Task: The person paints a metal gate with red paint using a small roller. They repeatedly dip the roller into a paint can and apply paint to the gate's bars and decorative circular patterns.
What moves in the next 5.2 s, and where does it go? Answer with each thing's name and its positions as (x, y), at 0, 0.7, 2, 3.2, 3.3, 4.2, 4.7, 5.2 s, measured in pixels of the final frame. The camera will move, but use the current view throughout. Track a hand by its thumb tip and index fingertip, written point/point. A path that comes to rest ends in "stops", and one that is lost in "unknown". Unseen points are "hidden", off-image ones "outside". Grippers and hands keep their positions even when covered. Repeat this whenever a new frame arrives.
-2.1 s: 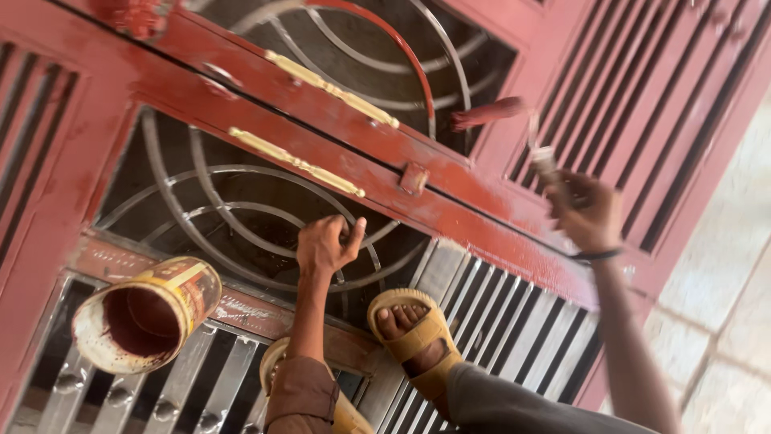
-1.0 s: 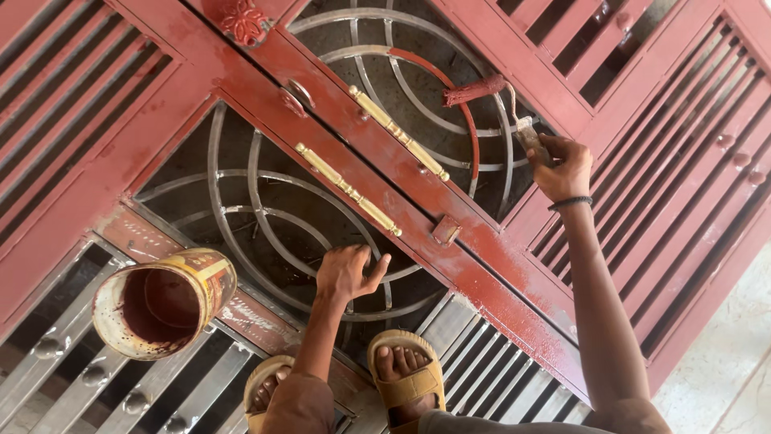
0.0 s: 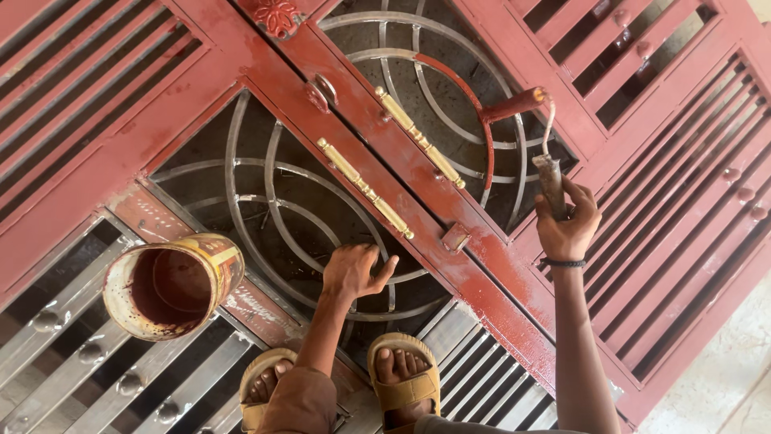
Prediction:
small paint roller: (545, 151) (490, 90) (449, 62) (391, 9) outside (394, 2) outside outside
left hand: (395, 258)/(369, 268) (395, 255)/(370, 265) (394, 255)/(370, 265) (390, 247)/(369, 252) stops
right hand: (541, 196)/(562, 174) (495, 133)/(512, 106) (463, 100)/(470, 67) (415, 51)/(426, 25) (414, 46)/(426, 23) (419, 40)/(427, 11) (445, 1)/outside (432, 3)/outside

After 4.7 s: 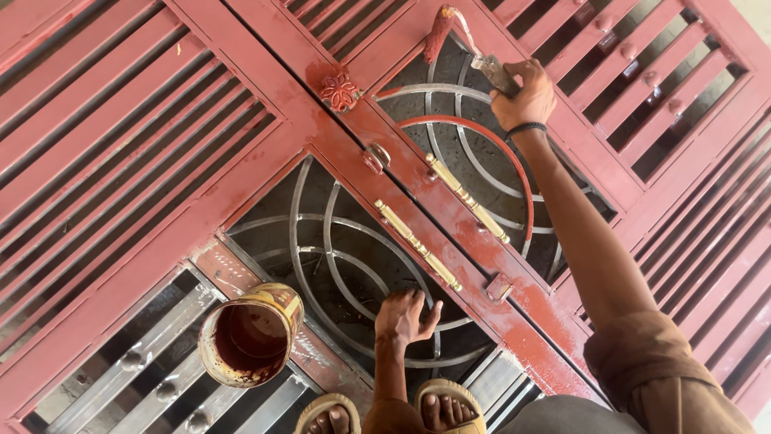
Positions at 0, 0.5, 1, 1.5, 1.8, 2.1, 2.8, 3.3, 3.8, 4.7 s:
small paint roller: (478, 58) (473, 61) (428, 117) (435, 118) (438, 118) (445, 113) (488, 109) (549, 134) (507, 112) (475, 110)
right hand: (495, 88)/(506, 68) (483, 90)/(503, 67) (449, 150)/(456, 129) (455, 148)/(461, 128) (455, 145)/(466, 124) (462, 142)/(473, 123) (500, 141)/(514, 124) (557, 168)/(574, 154) (516, 145)/(534, 129) (486, 143)/(502, 126)

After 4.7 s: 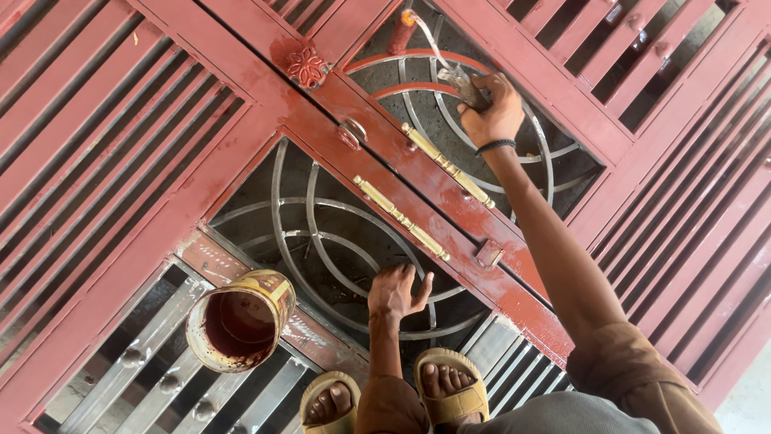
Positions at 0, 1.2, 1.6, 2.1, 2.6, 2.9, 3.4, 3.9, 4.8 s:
small paint roller: (448, 70) (571, 140) (595, 172) (590, 166) (607, 215) (606, 184) (607, 222) (595, 195) (589, 223)
right hand: (463, 104)/(477, 84) (576, 177)/(594, 161) (598, 209)/(615, 195) (593, 207)/(610, 193) (608, 252)/(625, 237) (607, 225)/(625, 211) (606, 263)/(624, 249) (595, 233)/(612, 221) (591, 260)/(609, 249)

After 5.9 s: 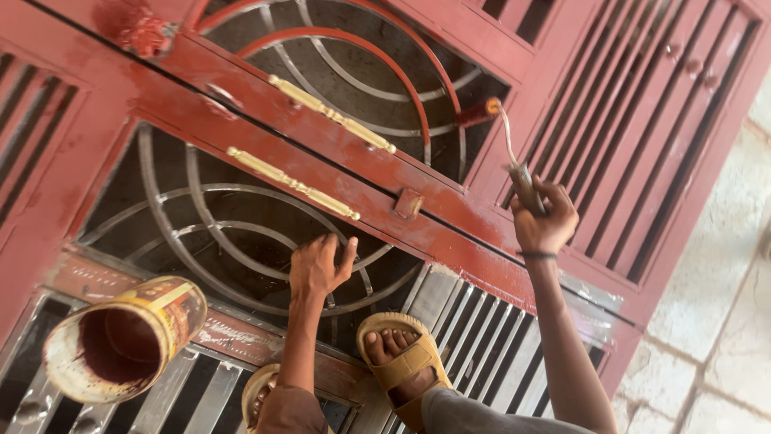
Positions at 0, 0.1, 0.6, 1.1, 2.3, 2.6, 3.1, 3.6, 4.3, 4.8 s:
small paint roller: (514, 163) (518, 179) (519, 194) (516, 196) (509, 203) (489, 194) (496, 198) (481, 185) (488, 168) (493, 177)
right hand: (520, 198)/(533, 182) (522, 207)/(538, 194) (526, 227)/(540, 212) (524, 231)/(536, 216) (522, 239)/(531, 218) (499, 227)/(509, 208) (507, 226)/(516, 208) (500, 221)/(508, 206) (506, 204)/(511, 191) (508, 202)/(517, 193)

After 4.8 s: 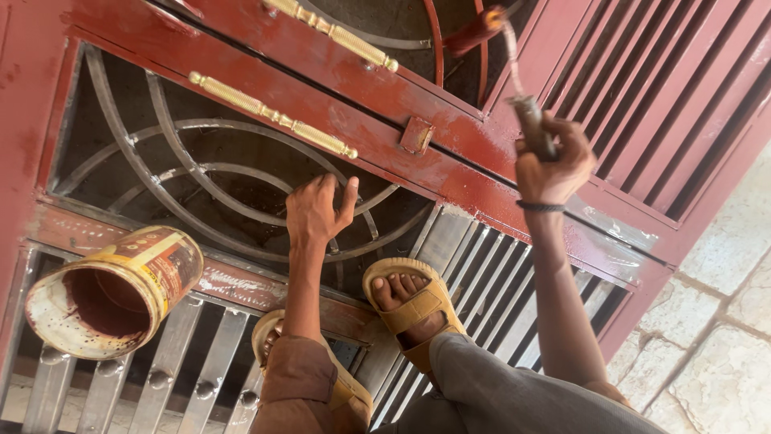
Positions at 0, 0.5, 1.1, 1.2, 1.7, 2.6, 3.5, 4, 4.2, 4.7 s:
small paint roller: (520, 96) (526, 89) (503, 31) (485, 45) (511, 39) (545, 8) (539, 35) (546, 24) (548, 29) (558, 28)
right hand: (537, 127)/(549, 117) (530, 132)/(545, 112) (516, 82)/(525, 65) (508, 86)/(515, 73) (520, 86)/(529, 70) (549, 63)/(562, 48) (588, 45)/(579, 68) (592, 40)/(581, 44) (570, 61)/(577, 43) (572, 80)/(581, 57)

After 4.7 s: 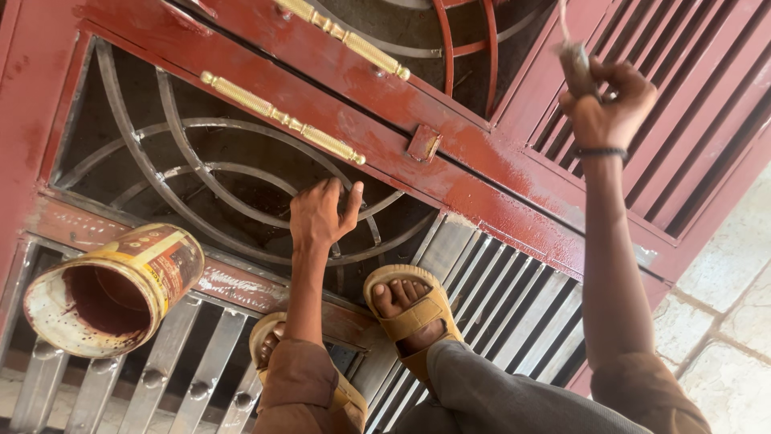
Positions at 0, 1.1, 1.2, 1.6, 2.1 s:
small paint roller: (569, 45) (581, 20) (567, 23) (571, 15) (571, 38)
right hand: (580, 96)/(590, 74) (609, 44)/(605, 59) (602, 44)/(596, 62) (611, 61)/(618, 40) (604, 85)/(609, 72)

